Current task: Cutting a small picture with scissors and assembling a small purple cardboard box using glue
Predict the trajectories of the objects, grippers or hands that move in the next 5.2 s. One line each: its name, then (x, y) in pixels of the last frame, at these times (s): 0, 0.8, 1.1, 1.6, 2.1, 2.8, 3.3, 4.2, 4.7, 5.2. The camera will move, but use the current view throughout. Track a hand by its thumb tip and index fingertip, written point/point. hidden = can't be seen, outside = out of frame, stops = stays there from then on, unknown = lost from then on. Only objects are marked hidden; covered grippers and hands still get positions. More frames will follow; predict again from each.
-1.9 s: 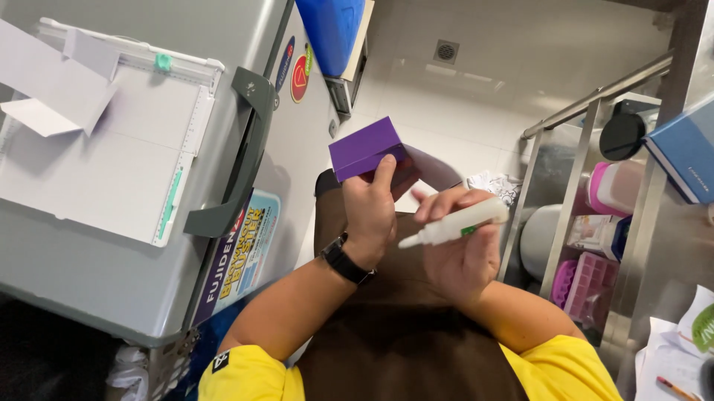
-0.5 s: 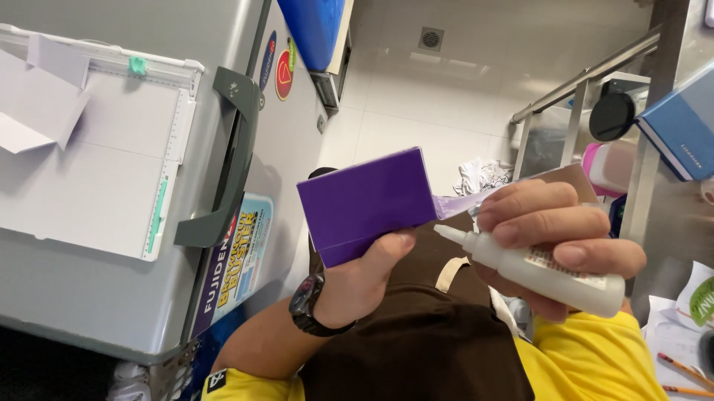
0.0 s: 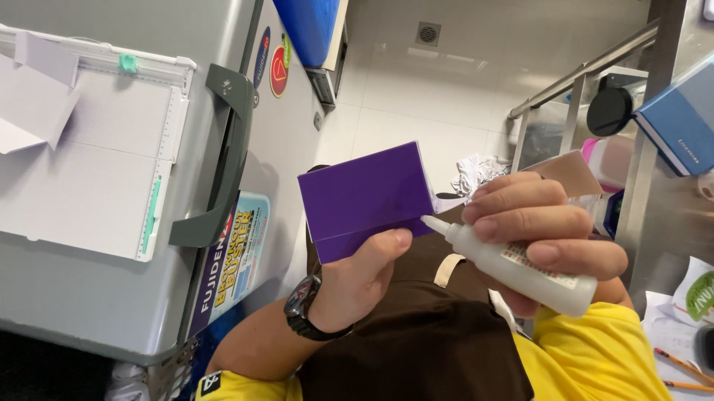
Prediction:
purple cardboard box: (368, 200) (366, 197) (364, 197) (367, 197) (369, 192) (378, 176) (429, 160) (521, 196) (527, 200) (527, 200)
white glue bottle: (519, 268) (509, 265) (506, 259) (518, 255) (519, 247) (557, 169) outside (686, 236) stops
left hand: (403, 242)/(412, 235) (398, 234)/(410, 233) (403, 235)/(413, 230) (407, 235)/(416, 229) (405, 215)/(404, 219) (407, 209)/(416, 201) (434, 182)/(429, 185) (513, 202)/(519, 189) (519, 213)/(529, 190) (518, 214)/(528, 196)
right hand: (527, 307)/(542, 260) (502, 302)/(526, 257) (498, 298)/(521, 244) (501, 295)/(528, 229) (504, 282)/(540, 228) (599, 178)/(578, 128) outside outside (682, 359)/(684, 373) (674, 354)/(674, 366)

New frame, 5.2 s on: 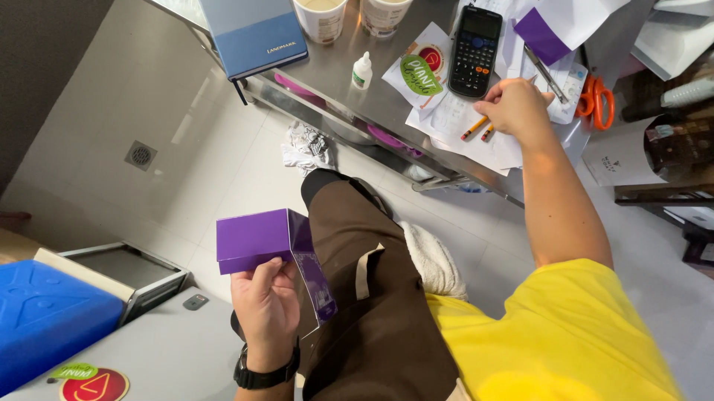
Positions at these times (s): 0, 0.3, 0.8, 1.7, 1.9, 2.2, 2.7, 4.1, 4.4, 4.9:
purple cardboard box: (266, 245) (264, 247) (275, 250) (286, 253) (286, 253) (283, 255) (284, 252) (269, 251) (244, 256) (208, 266)
small white paper scrap: hidden hidden hidden hidden hidden hidden hidden (330, 354) (298, 331) (248, 296)
left hand: (278, 257)/(262, 244) (277, 261)/(260, 246) (287, 262)/(270, 244) (299, 267)/(281, 252) (299, 267)/(280, 252) (297, 269)/(278, 252) (298, 267)/(281, 248) (297, 259)/(272, 247) (273, 262)/(251, 258) (253, 259)/(226, 258)
right hand: (474, 106)/(485, 109) (478, 108)/(491, 107) (485, 94)/(489, 99) (420, 117)/(425, 113) (419, 115)/(426, 115) (419, 115)/(427, 116) (537, 91)/(538, 89) (332, 348)/(330, 349) outside (257, 292)/(250, 293)

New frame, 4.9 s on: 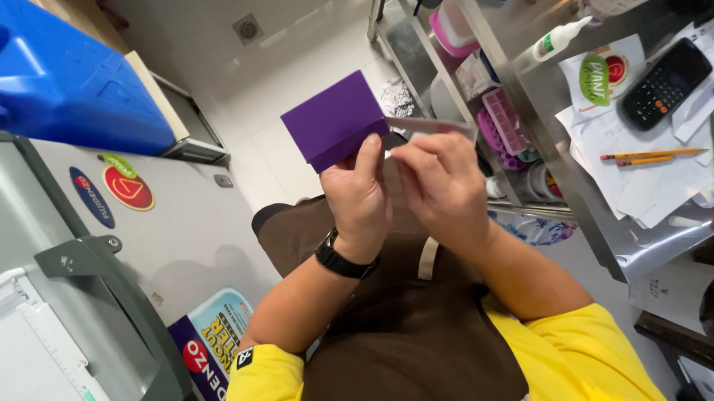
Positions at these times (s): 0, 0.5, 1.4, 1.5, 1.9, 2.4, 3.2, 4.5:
purple cardboard box: (336, 120) (331, 133) (326, 133) (324, 137) (332, 143) (334, 155) (338, 153) (341, 152)
small white paper scrap: (387, 155) (388, 137) (403, 128) (401, 128) (402, 133) (395, 148) (379, 161) (392, 155)
left hand: (377, 139)/(354, 124) (377, 144)/(365, 141) (391, 143)/(362, 195) (391, 144)/(372, 184) (400, 155)/(391, 194) (399, 165)/(396, 196) (407, 168)/(403, 156) (407, 170)/(397, 215)
right hand: (395, 157)/(393, 152) (407, 140)/(401, 135) (439, 119)/(422, 123) (442, 118)/(421, 123) (431, 141)/(419, 129) (424, 145)/(406, 145) (409, 154)/(390, 157) (419, 156)/(411, 154)

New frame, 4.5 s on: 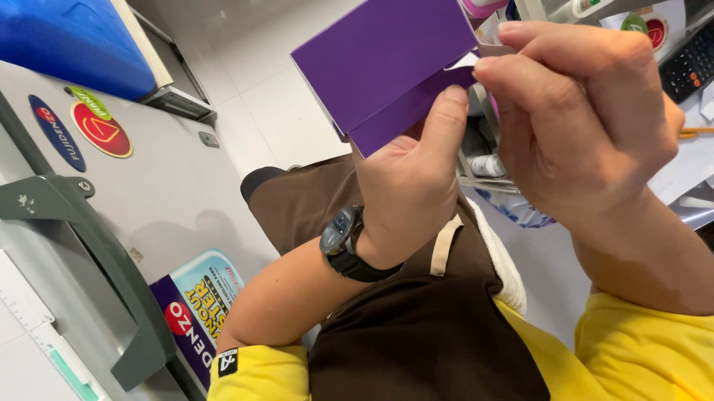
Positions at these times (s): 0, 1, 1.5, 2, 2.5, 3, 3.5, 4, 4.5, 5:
purple cardboard box: (384, 69) (384, 70) (387, 65) (372, 59) (367, 69) (387, 72) (429, 87) (429, 96) (422, 112) (420, 116)
left hand: (462, 99)/(445, 152) (457, 105)/(430, 166) (456, 101)/(401, 170) (423, 95)/(396, 151) (396, 102)/(395, 109) (413, 104)/(411, 109) (460, 115)/(451, 96) (444, 140)/(440, 110) (444, 134)/(429, 110) (440, 127)/(432, 103)
right hand: (507, 58)/(485, 65) (494, 51)/(479, 70) (506, 29)/(503, 52) (592, 24)/(589, 41) (662, 79)/(659, 79) (635, 87)/(635, 81) (590, 116)/(600, 45) (485, 98)/(477, 53) (458, 111)/(471, 81) (477, 156)/(496, 82)

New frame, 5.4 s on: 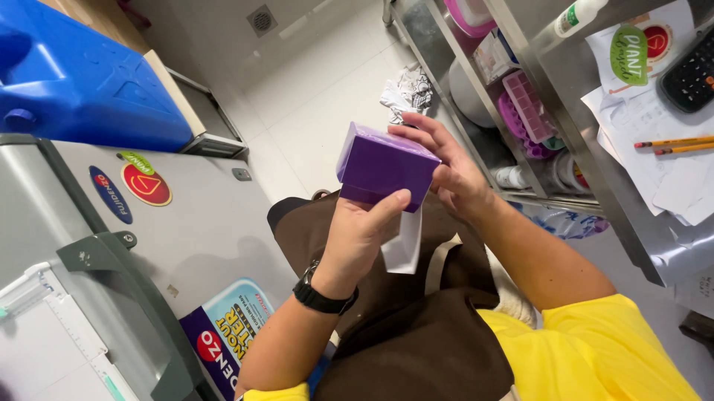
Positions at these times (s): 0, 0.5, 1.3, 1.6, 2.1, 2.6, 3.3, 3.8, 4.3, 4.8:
purple cardboard box: (387, 169) (392, 163) (408, 185) (397, 181) (386, 192) (378, 207) (387, 211) (384, 211) (381, 206) (382, 205)
left hand: (407, 191)/(401, 168) (372, 211)/(384, 189) (398, 144)/(403, 149) (399, 151)/(406, 160) (401, 208)/(415, 202) (399, 204)/(407, 206) (404, 213)/(402, 212) (405, 215)/(426, 211) (412, 238)/(427, 235) (380, 248)/(395, 247)
right hand: (441, 174)/(407, 116) (424, 135)/(398, 156) (412, 138)/(395, 170) (416, 139)/(394, 167) (446, 154)/(389, 133) (412, 172)/(361, 158) (427, 181)/(373, 161) (422, 185)/(377, 157) (428, 186)/(384, 150) (436, 200)/(394, 146)

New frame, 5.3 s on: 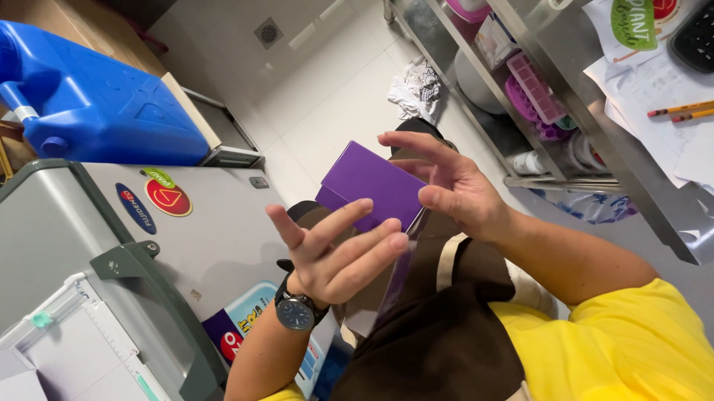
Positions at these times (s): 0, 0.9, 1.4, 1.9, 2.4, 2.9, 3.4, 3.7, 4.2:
purple cardboard box: (371, 192) (401, 211) (394, 207) (376, 200) (372, 203) (368, 195) (379, 187) (376, 193) (378, 206)
left hand: (384, 242)/(399, 240) (348, 212)/(317, 192) (332, 209)/(258, 165) (389, 181)/(399, 169) (347, 252)/(352, 202) (369, 236)/(369, 198) (352, 273)/(355, 257) (317, 261)/(331, 253) (353, 179)/(365, 188)
right hand: (425, 193)/(389, 142) (401, 145)/(356, 153) (398, 147)/(356, 146) (412, 160)/(368, 144) (431, 198)/(384, 140) (420, 188)/(383, 136) (417, 142)/(366, 128) (404, 140)/(357, 136) (391, 157)/(347, 153)

